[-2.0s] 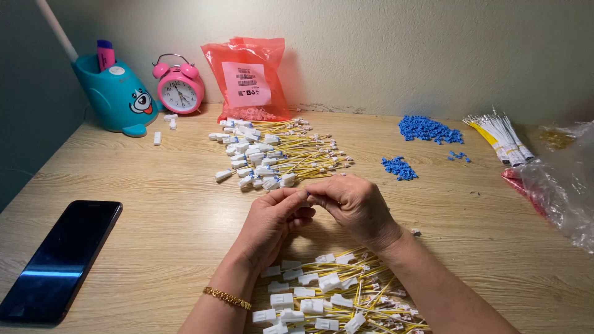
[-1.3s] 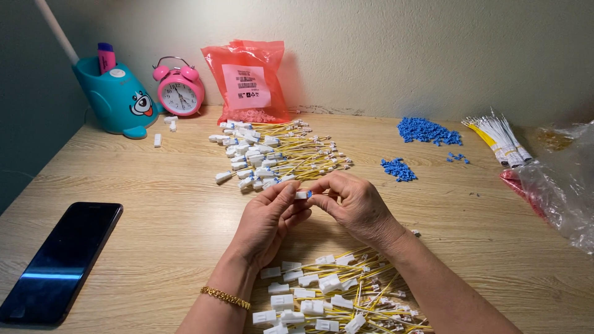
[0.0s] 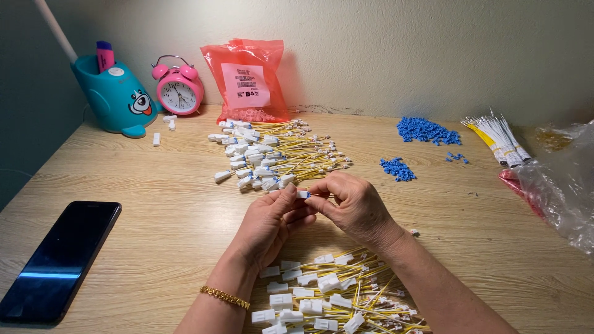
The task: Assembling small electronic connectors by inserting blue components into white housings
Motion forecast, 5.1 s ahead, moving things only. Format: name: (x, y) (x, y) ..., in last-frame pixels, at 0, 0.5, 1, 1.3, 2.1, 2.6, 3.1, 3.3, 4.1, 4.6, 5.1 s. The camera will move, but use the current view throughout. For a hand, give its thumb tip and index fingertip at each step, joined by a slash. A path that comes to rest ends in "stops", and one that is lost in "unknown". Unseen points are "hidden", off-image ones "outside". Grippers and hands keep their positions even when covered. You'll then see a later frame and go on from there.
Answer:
white connector with yellow wires: (270, 271) (270, 271) (270, 271) (270, 271) (270, 271) (272, 245) (307, 201) (303, 196) stops
left hand: (294, 184)/(307, 192) (296, 183)/(306, 193) (297, 185)/(307, 193) (295, 184)/(306, 191) (288, 179)/(296, 181) (279, 176)/(287, 178) (303, 195)/(307, 191) (296, 193)/(303, 191) (295, 192)/(303, 191) (297, 193)/(304, 192) (302, 192)/(306, 192)
right hand: (307, 198)/(307, 194) (301, 197)/(303, 192) (305, 197)/(304, 195) (301, 197)/(302, 188) (303, 203)/(311, 189) (318, 245)/(325, 247) (348, 192)/(343, 189) (402, 161)/(387, 163) (400, 173)/(391, 172) (391, 169)/(389, 173) (363, 172)/(355, 171)

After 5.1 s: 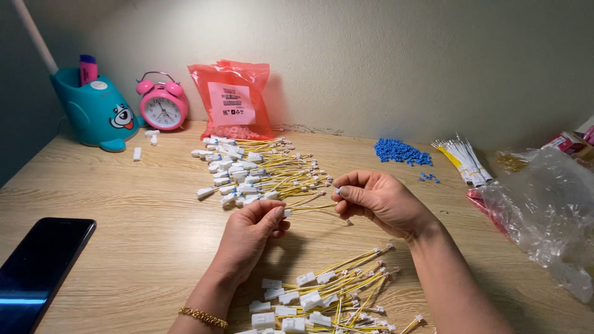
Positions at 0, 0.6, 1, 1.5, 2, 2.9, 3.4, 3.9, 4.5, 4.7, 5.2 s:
small blue plastic insert: (339, 191) (304, 213) (297, 208) hidden hidden (294, 212) (294, 211) (294, 209) (293, 212) (292, 211) hidden
left hand: (283, 209)/(287, 209) (282, 208)/(284, 202) (289, 213)/(292, 207) (294, 215)/(296, 211) (293, 216)/(295, 216) (281, 207)/(285, 203) (278, 207)/(291, 216) (279, 206)/(293, 215) (281, 205)/(294, 214) (281, 206)/(294, 212) (286, 208)/(297, 216)
right hand: (342, 190)/(335, 189) (307, 213)/(300, 209) (294, 211)/(295, 205) (290, 220)/(289, 212) (297, 223)/(290, 213) (292, 214)/(286, 207) (293, 214)/(288, 202) (293, 214)/(292, 204) (291, 218)/(292, 211) (289, 216)/(289, 212) (292, 214)/(297, 209)

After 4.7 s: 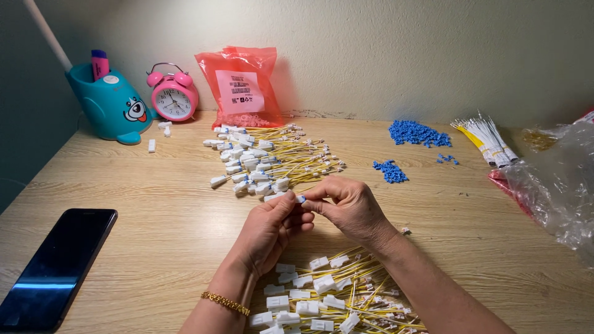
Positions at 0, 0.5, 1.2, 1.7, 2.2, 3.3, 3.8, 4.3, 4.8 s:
white connector with yellow wires: (300, 199) (303, 202) (279, 183) hidden hidden hidden hidden (258, 197) (258, 197)
white connector with yellow wires: (318, 263) (318, 263) (316, 261) (308, 220) (302, 203) (296, 196) (300, 199) (305, 204) (308, 207)
small blue plastic insert: hidden hidden hidden hidden hidden (382, 182) (356, 190) (324, 198) (315, 198)
left hand: (293, 193)/(307, 198) (298, 195)/(310, 202) (282, 185)/(273, 177) (299, 195)/(306, 188) (300, 203)/(303, 196) (294, 198)/(294, 194) (299, 201)/(301, 197) (303, 205)/(308, 196) (311, 206)/(313, 201)
right hand: (301, 202)/(301, 198) (304, 200)/(309, 195) (327, 268)/(326, 253) (319, 226)/(317, 225) (336, 242)/(325, 194) (394, 182)/(383, 183) (381, 186)/(383, 188) (325, 191)/(320, 193) (308, 198)/(310, 197)

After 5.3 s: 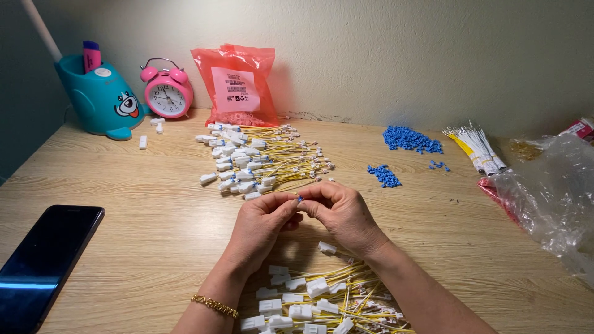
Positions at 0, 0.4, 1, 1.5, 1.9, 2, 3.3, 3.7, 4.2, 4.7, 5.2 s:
white connector with yellow wires: (298, 203) (299, 203) hidden hidden hidden hidden (297, 203) (296, 199) (288, 194) (295, 197) (296, 197)
left hand: (298, 202)/(300, 200) (299, 203)/(300, 199) (299, 205)/(303, 200) (299, 202)/(301, 202) (305, 208)/(306, 207) (304, 208)/(306, 206) (288, 195)/(295, 196) (288, 194)/(294, 194) (280, 189)/(285, 189) (289, 192)/(293, 192) (289, 192)/(293, 192)

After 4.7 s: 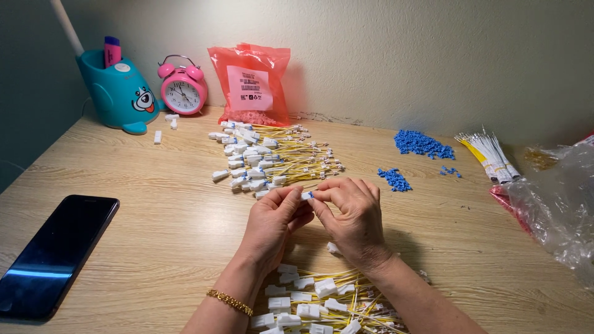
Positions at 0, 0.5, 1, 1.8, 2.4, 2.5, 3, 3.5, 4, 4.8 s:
white connector with yellow wires: (305, 196) (306, 195) (304, 195) (309, 199) (308, 197) (308, 196) (301, 194) (288, 185) hidden hidden
white connector with yellow wires: (332, 248) (332, 248) (332, 248) (332, 248) (332, 248) (332, 248) (332, 248) (332, 248) (324, 213) (305, 199)
small blue plastic insert: (312, 195) (311, 195) (310, 194) (315, 198) (313, 195) (312, 195) (306, 193) (292, 185) hidden hidden
left hand: (299, 190)/(303, 191) (300, 190)/(302, 190) (298, 189)/(302, 188) (302, 193)/(307, 193) (300, 193)/(304, 193) (299, 192)/(304, 192) (296, 190)/(298, 189) (283, 181)/(284, 177) (305, 193)/(308, 181) (297, 192)/(302, 196)
right hand: (310, 199)/(312, 200) (310, 198)/(313, 202) (308, 199)/(312, 201) (308, 205)/(310, 194) (306, 203)/(311, 190) (307, 201)/(312, 193) (307, 206)/(299, 191) (331, 210)/(329, 206) (333, 219)/(337, 223) (404, 176)/(381, 171)

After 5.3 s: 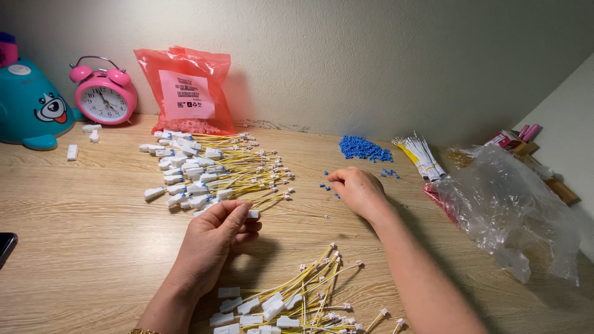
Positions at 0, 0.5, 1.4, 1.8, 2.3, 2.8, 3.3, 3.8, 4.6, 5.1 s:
white connector with yellow wires: (251, 214) (254, 216) (255, 216) (259, 219) (262, 223) (265, 223) hidden hidden (254, 216) (254, 218)
small blue plastic insert: hidden hidden hidden (271, 206) (265, 218) hidden hidden hidden (263, 214) (262, 216)
left hand: (244, 209)/(251, 207) (247, 211)/(253, 209) (249, 210)/(254, 210) (257, 212)/(263, 208) (261, 213)/(267, 213) (267, 218)/(268, 218) (257, 213)/(258, 213) (258, 217)/(260, 217) (246, 208)/(254, 211) (248, 209)/(256, 211)
right hand: (336, 183)/(329, 180) (323, 184)/(324, 187) (289, 194)/(285, 190) (274, 211)/(270, 194) (263, 218)/(261, 195) (264, 219)/(259, 207) (254, 219)/(252, 211) (259, 223)/(255, 219) (262, 221)/(262, 213) (261, 224)/(260, 217)

